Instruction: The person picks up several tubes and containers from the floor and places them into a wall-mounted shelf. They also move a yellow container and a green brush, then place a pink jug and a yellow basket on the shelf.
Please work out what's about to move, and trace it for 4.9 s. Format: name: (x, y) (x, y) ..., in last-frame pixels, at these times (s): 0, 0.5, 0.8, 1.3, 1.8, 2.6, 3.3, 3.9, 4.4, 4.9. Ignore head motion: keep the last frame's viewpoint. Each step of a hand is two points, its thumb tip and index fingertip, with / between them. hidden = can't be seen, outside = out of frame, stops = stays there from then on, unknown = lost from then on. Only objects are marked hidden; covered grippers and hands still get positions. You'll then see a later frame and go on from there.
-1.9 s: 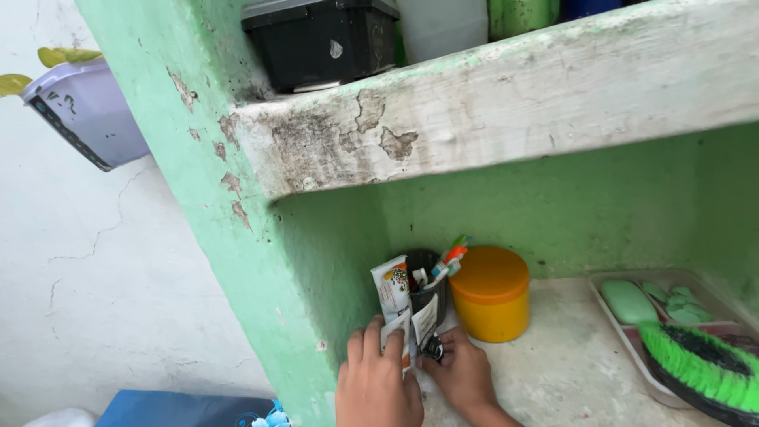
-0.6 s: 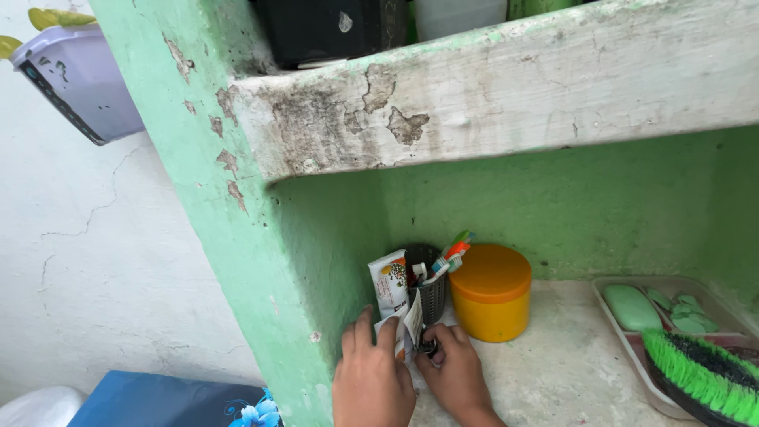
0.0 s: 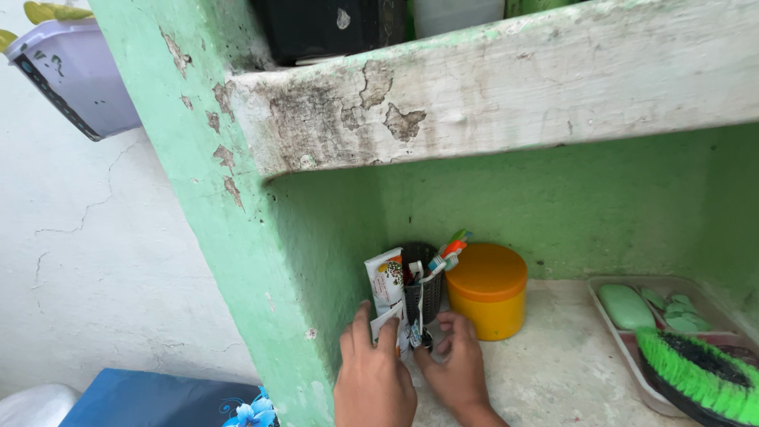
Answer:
round yellow container with lid: (487, 291) (485, 288) (481, 300) (527, 291) (677, 247) (645, 248) (714, 250) outside (736, 261) outside
green scrub brush: (700, 376) (700, 376) (700, 376) (692, 376) (684, 376) (545, 339) (671, 371) (670, 376) (594, 333) (618, 306)
plastic soap tray with green soap: (670, 332) (670, 332) (670, 332) (670, 332) (670, 332) (670, 332) (670, 332) (673, 351) (549, 322) (590, 316)
left hand: (393, 365)/(393, 313) (459, 367)/(463, 330) (493, 372)/(482, 333) (481, 367)/(475, 347) (708, 389)/(598, 366) (535, 341)/(531, 347) (672, 351)/(606, 365) (627, 336)/(602, 349) (557, 348)/(554, 348) (652, 340)/(637, 349)
right hand: (418, 351)/(441, 315) (475, 291)/(507, 241) (451, 303)/(468, 248) (493, 271)/(539, 222) (647, 213)/(685, 179) (617, 220)/(650, 181) (683, 228)/(713, 175) (725, 252)/(754, 185) (696, 251)/(720, 185) (731, 260)/(752, 179)

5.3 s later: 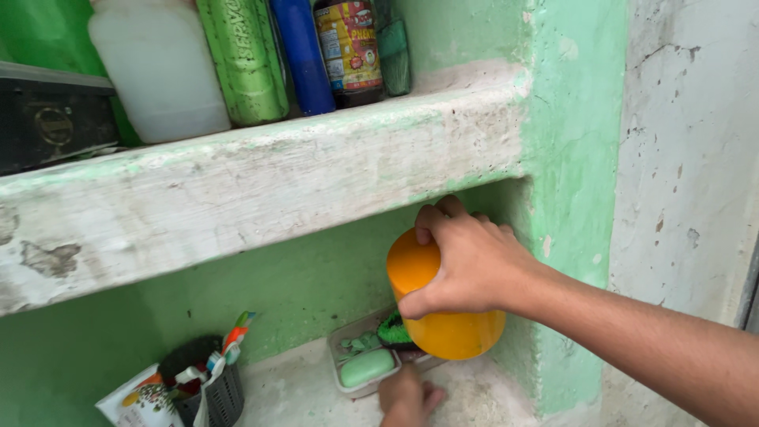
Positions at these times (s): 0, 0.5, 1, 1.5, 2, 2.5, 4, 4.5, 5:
round yellow container with lid: (446, 297) (460, 343) (434, 305) (441, 290) (439, 292) (343, 338) (275, 296) stops
green scrub brush: (397, 330) (393, 328) (418, 366) (445, 372) (440, 375) (424, 387) (424, 387) hidden hidden
plastic soap tray with green soap: (377, 352) (374, 353) (390, 370) (415, 370) (449, 367) (440, 368) (440, 368) hidden hidden
left hand: (412, 358)/(416, 371) (350, 378)/(339, 376) (324, 379)/(314, 371) (356, 368)/(361, 355) (394, 340)/(371, 317) (299, 395)/(253, 383) outside/(287, 360) unknown
right hand: (409, 308)/(425, 238) (426, 352)/(434, 273) (401, 319)/(416, 245) (408, 293)/(428, 238) (407, 302)/(425, 242) (312, 342)/(335, 293) unknown

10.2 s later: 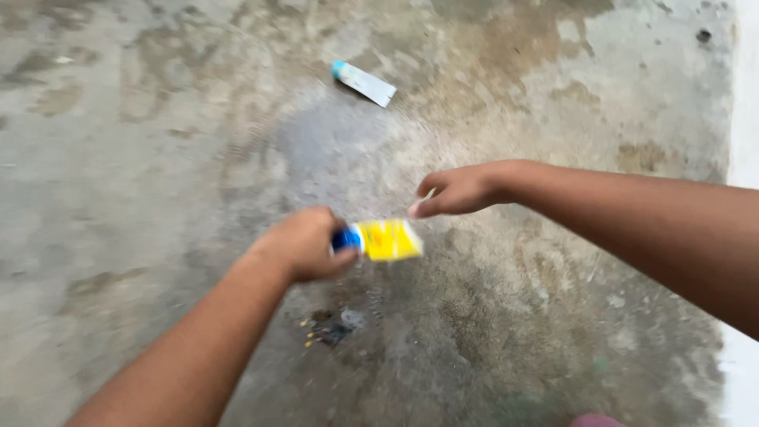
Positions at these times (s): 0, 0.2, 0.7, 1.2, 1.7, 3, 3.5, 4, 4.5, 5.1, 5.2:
yellow sunscreen tube with blue cap: (379, 240) (345, 238) hidden hidden hidden hidden hidden hidden outside outside outside
left hand: (357, 255)/(340, 241) (320, 257)/(301, 243) unknown
right hand: (419, 215)/(428, 195) (403, 204)/(420, 183) unknown

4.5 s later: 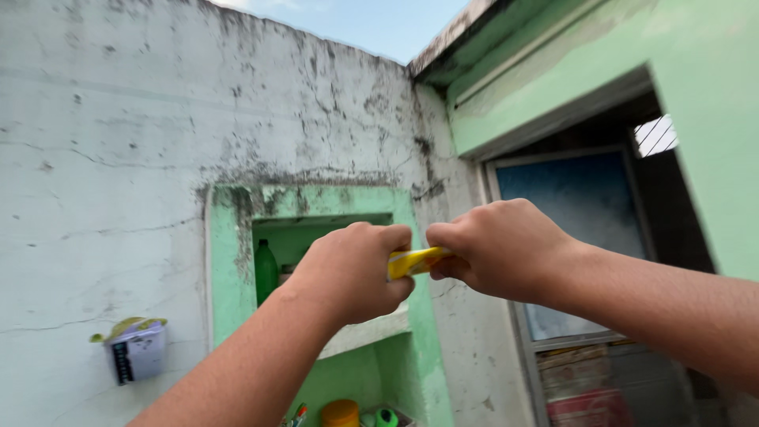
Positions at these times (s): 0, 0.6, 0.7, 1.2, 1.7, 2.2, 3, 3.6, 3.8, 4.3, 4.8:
yellow sunscreen tube with blue cap: (414, 261) (379, 330) (380, 342) (366, 406) outside outside outside outside outside outside outside
left hand: (401, 288)/(395, 264) (382, 329)/(368, 325) (377, 347)/(364, 344) outside outside outside outside outside outside outside outside
right hand: (437, 274)/(450, 250) (383, 318)/(375, 302) (377, 335)/(370, 321) (350, 412)/(343, 413) outside outside outside outside outside outside outside

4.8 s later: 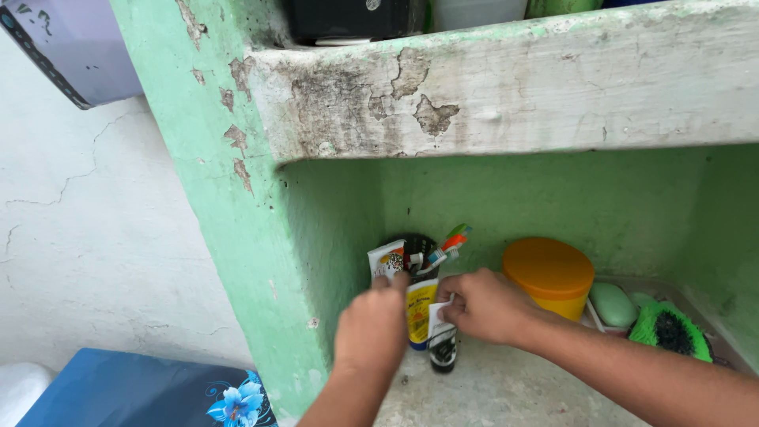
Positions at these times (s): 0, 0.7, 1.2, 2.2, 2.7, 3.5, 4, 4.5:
white tube with orange cap: (375, 343) (384, 324) (387, 326) (386, 332) (353, 344) (353, 344) (353, 344) hidden
white tube with black cap: (441, 332) (400, 341) (404, 343) (409, 335) (408, 342) hidden hidden hidden
left hand: (391, 309)/(395, 296) (377, 347)/(369, 334) (376, 344)/(370, 327) (389, 340)/(365, 324) (391, 313)/(336, 281) unknown
right hand: (447, 315)/(446, 305) (409, 331)/(406, 316) (415, 339)/(410, 314) (424, 338)/(422, 293) (507, 347)/(520, 284) unknown

